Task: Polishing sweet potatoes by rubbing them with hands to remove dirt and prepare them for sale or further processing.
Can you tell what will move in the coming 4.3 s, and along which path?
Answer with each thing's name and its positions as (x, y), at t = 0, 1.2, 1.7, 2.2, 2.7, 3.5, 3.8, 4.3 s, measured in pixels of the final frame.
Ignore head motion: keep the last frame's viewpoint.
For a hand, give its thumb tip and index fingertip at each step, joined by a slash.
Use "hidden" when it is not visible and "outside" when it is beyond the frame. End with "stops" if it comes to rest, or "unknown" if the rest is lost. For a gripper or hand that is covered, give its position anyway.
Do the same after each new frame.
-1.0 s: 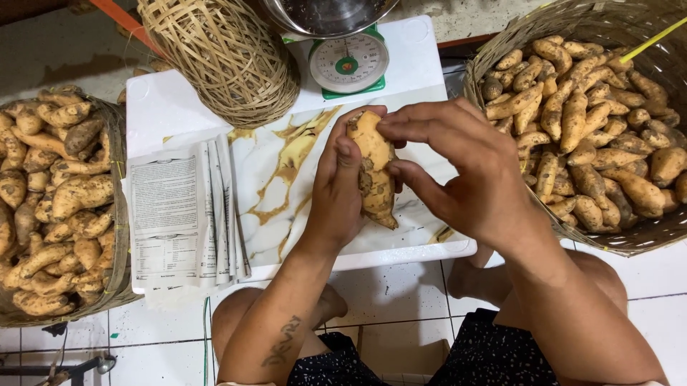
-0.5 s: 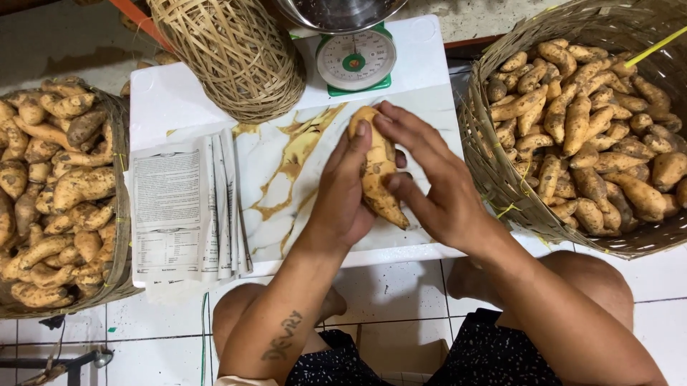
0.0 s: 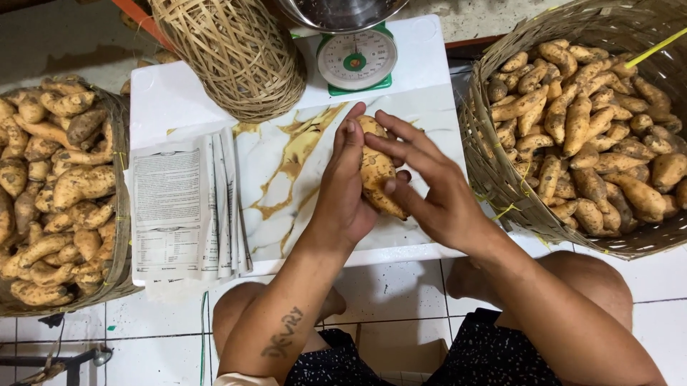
tapered yellow sweet potato: (377, 167) (429, 177) (421, 172) (420, 176) (414, 167) (378, 147) (400, 170) (400, 169)
left hand: (346, 123)/(368, 102) (424, 185)/(436, 171) (442, 187)/(413, 163) (440, 186)/(414, 158) (432, 177)/(412, 148) (348, 137)/(374, 122) (374, 146)/(403, 141) (374, 132)/(408, 144)
right hand: (386, 191)/(363, 139) (442, 130)/(418, 157) (438, 134)/(418, 140) (439, 129)/(418, 144) (423, 138)/(402, 135) (381, 187)/(367, 140) (409, 139)/(398, 94) (438, 138)/(410, 96)

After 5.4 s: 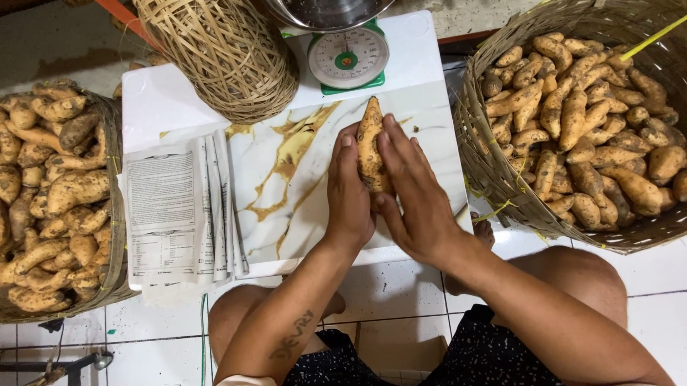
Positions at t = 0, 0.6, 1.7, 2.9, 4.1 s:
tapered yellow sweet potato: (372, 150) (391, 156) (406, 171) (359, 141) (387, 119)
left hand: (340, 136)/(369, 124) (379, 153)/(396, 132) (371, 137)/(410, 163) (370, 131)/(304, 93) (415, 163)/(377, 109)
right hand: (383, 188)/(381, 132) (389, 170)/(392, 108) (421, 124)/(392, 124) (385, 168)/(379, 135) (414, 150)/(411, 106)

